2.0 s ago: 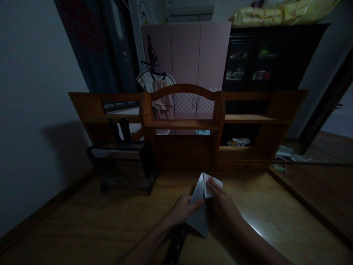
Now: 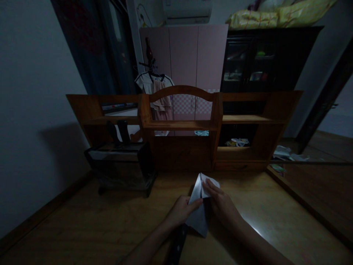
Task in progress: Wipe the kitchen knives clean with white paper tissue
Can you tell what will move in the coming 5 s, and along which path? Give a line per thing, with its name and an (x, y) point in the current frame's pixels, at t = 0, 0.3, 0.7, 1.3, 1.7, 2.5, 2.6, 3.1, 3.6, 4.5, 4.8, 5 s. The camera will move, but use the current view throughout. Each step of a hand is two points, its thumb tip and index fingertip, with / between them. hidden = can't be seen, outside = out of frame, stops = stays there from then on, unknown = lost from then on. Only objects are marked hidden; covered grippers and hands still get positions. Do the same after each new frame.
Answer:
right hand: (214, 198)/(202, 183) (214, 198)/(203, 183) (214, 199)/(201, 183) (217, 196)/(205, 180) (221, 193)/(211, 178) unknown

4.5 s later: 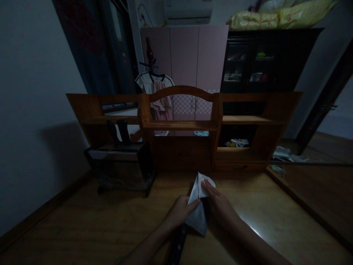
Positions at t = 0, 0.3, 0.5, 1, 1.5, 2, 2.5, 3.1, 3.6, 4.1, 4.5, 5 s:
steel cleaver with black handle: (195, 214) (196, 214) (195, 214) (196, 214) (195, 214) (193, 216) (193, 218) (197, 218) (193, 208) (193, 191) (187, 208) (190, 189)
white paper tissue: (206, 185) (206, 185) (206, 185) (206, 185) (206, 186) (199, 188) (194, 196) (198, 201) (202, 191) (189, 207) (195, 195) (186, 205)
left hand: (201, 199)/(199, 209) (200, 200)/(199, 209) (200, 200)/(200, 209) (200, 200)/(200, 209) (200, 201)/(199, 210) (198, 195)/(195, 210) (195, 192)/(196, 208) (196, 195)/(200, 206) (190, 185)/(193, 202) (185, 184)/(192, 195) (185, 182)/(191, 196) (182, 182)/(185, 188)
right hand: (213, 199)/(203, 182) (211, 199)/(202, 182) (210, 199)/(203, 182) (209, 199)/(203, 183) (211, 200)/(202, 183) (208, 205)/(196, 188) (210, 215)/(190, 197) (211, 210)/(199, 210) (212, 201)/(202, 197) (200, 219)/(186, 201) (204, 209)/(191, 192) (198, 218)/(184, 200)

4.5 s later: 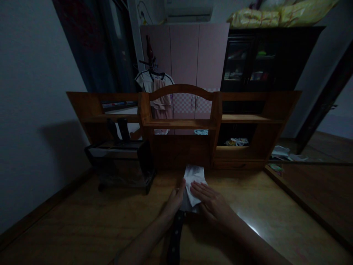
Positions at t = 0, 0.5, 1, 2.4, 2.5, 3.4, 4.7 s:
steel cleaver with black handle: (186, 205) (189, 186) (191, 180) (193, 186) stops
white paper tissue: (194, 192) (185, 202) (186, 195) (187, 201) (187, 200) (189, 191) (192, 194)
left hand: (184, 179)/(190, 193) (181, 179)/(185, 186) (177, 177)/(191, 184) (186, 182)/(192, 188) unknown
right hand: (203, 206)/(190, 190) (196, 214)/(183, 196) (193, 216)/(182, 197) (193, 216)/(183, 198) (193, 216)/(184, 197) (193, 208)/(184, 197) (197, 203)/(189, 193)

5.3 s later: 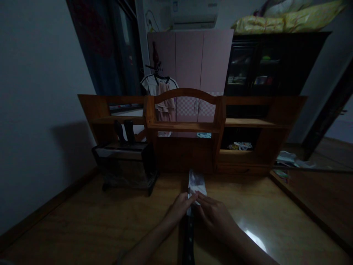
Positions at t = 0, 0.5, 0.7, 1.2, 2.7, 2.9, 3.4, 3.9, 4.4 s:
left hand: (197, 194)/(197, 200) (196, 192)/(197, 200) (196, 192)/(197, 199) (192, 188)/(197, 194) (196, 193)/(198, 199) (196, 193)/(198, 200) (197, 193)/(200, 198) (197, 193)/(199, 198) (194, 190)/(199, 194)

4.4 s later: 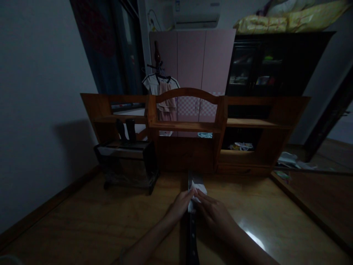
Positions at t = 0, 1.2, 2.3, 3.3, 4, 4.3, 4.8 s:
steel cleaver with black handle: (191, 208) (194, 212) (194, 211) (194, 204) (197, 212) (208, 194) hidden
white paper tissue: (199, 191) (203, 187) (201, 187) (202, 186) (196, 186) (191, 192) (196, 200)
left hand: (194, 189)/(200, 194) (202, 202)/(202, 202) (201, 202)/(202, 202) (203, 211)/(203, 206) (206, 225)/(209, 212) (207, 223)/(211, 200) unknown
right hand: (201, 205)/(193, 191) (203, 202)/(198, 188) (203, 202)/(198, 188) (204, 200)/(198, 187) (201, 204)/(193, 189) (198, 211)/(189, 196) (208, 208)/(198, 206)

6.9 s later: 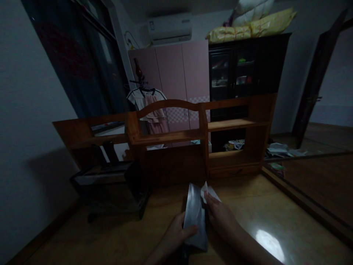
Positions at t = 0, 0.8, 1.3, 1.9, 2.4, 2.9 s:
steel cleaver with black handle: (195, 218) (195, 219) (188, 223) (191, 223) (188, 227) (194, 220)
white paper tissue: (208, 194) (206, 191) (190, 196) (190, 199) (185, 208) (207, 191)
right hand: (211, 210)/(201, 193) (206, 202)/(201, 190) (192, 216)/(184, 201) (202, 207)/(196, 193) (195, 222)/(185, 208) (216, 195)/(214, 181)

